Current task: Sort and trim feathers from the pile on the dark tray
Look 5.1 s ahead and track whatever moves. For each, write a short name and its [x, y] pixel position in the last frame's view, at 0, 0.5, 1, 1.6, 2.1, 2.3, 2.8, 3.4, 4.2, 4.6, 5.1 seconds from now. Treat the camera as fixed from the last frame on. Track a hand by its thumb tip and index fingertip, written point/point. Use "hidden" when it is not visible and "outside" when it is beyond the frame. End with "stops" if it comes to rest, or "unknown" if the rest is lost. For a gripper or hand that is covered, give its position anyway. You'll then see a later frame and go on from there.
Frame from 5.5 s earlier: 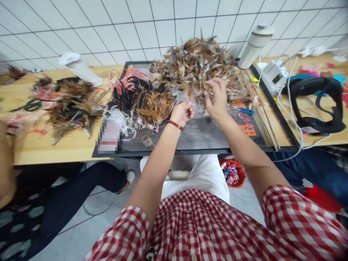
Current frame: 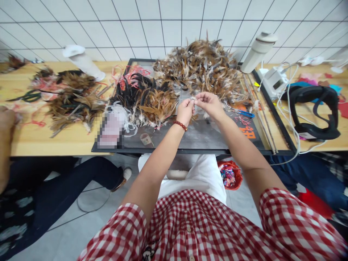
small bunch of brown feathers: [194, 108] [198, 113] [198, 115] [190, 111] [190, 111] [190, 110] [191, 107] [194, 108] [195, 111] [185, 109] [184, 111]
single brown and white feather: hidden hidden hidden hidden hidden hidden hidden hidden hidden [194, 120] [200, 107]
left hand: [195, 100]/[193, 106] [208, 101]/[200, 112] [207, 104]/[203, 110] [192, 96]/[192, 102] [187, 97]/[189, 101] [189, 98]/[191, 102] [187, 95]/[188, 98] [194, 95]/[194, 102] [198, 100]/[197, 105] [186, 91]/[186, 98] [182, 93]/[184, 97]
right hand: [191, 103]/[195, 99] [203, 109]/[195, 102] [202, 103]/[203, 104] [207, 99]/[205, 99] [207, 97]/[205, 97] [200, 92]/[203, 93] [189, 103]/[194, 109] [195, 93]/[198, 100] [194, 98]/[197, 100] [197, 121]/[194, 118] [202, 107]/[199, 109]

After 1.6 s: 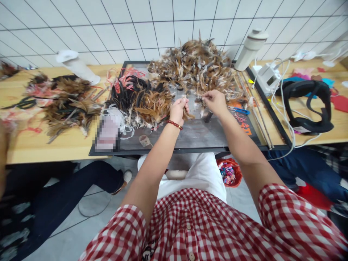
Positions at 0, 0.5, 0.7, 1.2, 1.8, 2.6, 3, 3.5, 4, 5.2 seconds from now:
single brown and white feather: hidden hidden hidden hidden hidden hidden [191, 119] [197, 106] [190, 101] hidden
left hand: [187, 96]/[187, 102] [183, 97]/[185, 101] [185, 98]/[186, 101] [183, 94]/[184, 98] [189, 95]/[190, 101] [193, 99]/[193, 105] [181, 91]/[182, 98] [177, 93]/[179, 97] [190, 94]/[189, 100] [193, 97]/[192, 105]
right hand: [203, 98]/[201, 98] [203, 96]/[201, 96] [196, 91]/[198, 93] [185, 103]/[190, 108] [190, 92]/[193, 99] [189, 97]/[192, 99] [194, 120]/[191, 118] [198, 106]/[195, 108] [185, 93]/[191, 101] [193, 91]/[193, 96]

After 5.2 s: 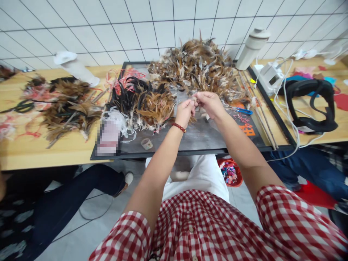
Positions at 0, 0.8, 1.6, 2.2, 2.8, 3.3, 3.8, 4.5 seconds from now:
small bunch of brown feathers: [194, 107] [187, 105] [190, 104] [194, 108] [184, 109] [184, 112] [183, 111] [190, 103]
left hand: [196, 98]/[194, 105] [186, 97]/[188, 100] [193, 94]/[192, 102] [199, 95]/[196, 106] [183, 89]/[184, 100] [174, 92]/[179, 101] [177, 95]/[181, 101] [191, 93]/[190, 103]
right hand: [195, 92]/[195, 97] [188, 100]/[193, 105] [193, 94]/[192, 93] [193, 95]/[195, 102] [200, 102]/[196, 103] [200, 101]/[195, 100] [192, 119]/[192, 121] [187, 99]/[194, 101]

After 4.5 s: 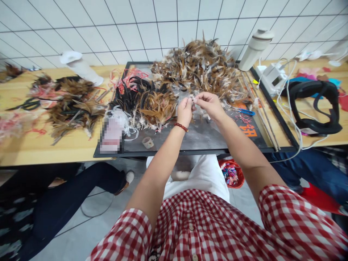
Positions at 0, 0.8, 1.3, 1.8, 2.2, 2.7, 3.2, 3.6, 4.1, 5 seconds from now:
small bunch of brown feathers: [192, 104] [197, 112] [197, 114] [185, 110] [188, 108] [189, 108] [191, 105] [196, 108] [198, 111] [194, 102]
left hand: [193, 93]/[192, 104] [203, 97]/[202, 104] [201, 99]/[199, 106] [180, 90]/[183, 100] [186, 93]/[188, 103] [187, 92]/[189, 100] [190, 95]/[192, 103] [197, 97]/[199, 105] [201, 96]/[199, 106] unknown
right hand: [189, 99]/[195, 102] [195, 96]/[197, 101] [194, 97]/[196, 101] [197, 113]/[195, 113] [195, 101]/[198, 103] [189, 102]/[195, 105] [192, 98]/[193, 96] [194, 99]/[192, 97] [195, 92]/[197, 97] [198, 90]/[198, 91]

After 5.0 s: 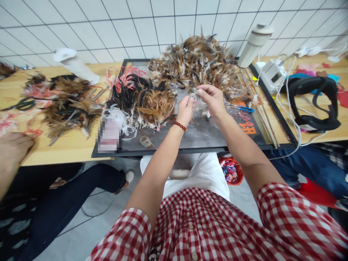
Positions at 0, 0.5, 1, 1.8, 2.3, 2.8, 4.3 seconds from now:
small bunch of brown feathers: [192, 99] [179, 98] [175, 99] hidden hidden [190, 104] [200, 106]
right hand: [196, 88]/[197, 89] [197, 90]/[204, 98] [192, 102]/[196, 107] unknown

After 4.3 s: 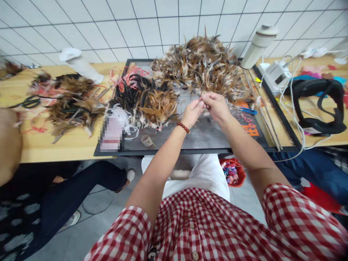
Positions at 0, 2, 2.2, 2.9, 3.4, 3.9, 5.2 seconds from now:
small bunch of brown feathers: [202, 107] [195, 101] [195, 101] [195, 101] [193, 103] [197, 103] [190, 107]
right hand: [199, 95]/[201, 101] [202, 94]/[201, 94] [199, 98]/[199, 97] [197, 100]/[199, 94] [195, 108]/[197, 108] [199, 95]/[201, 96] [207, 109]/[203, 107]

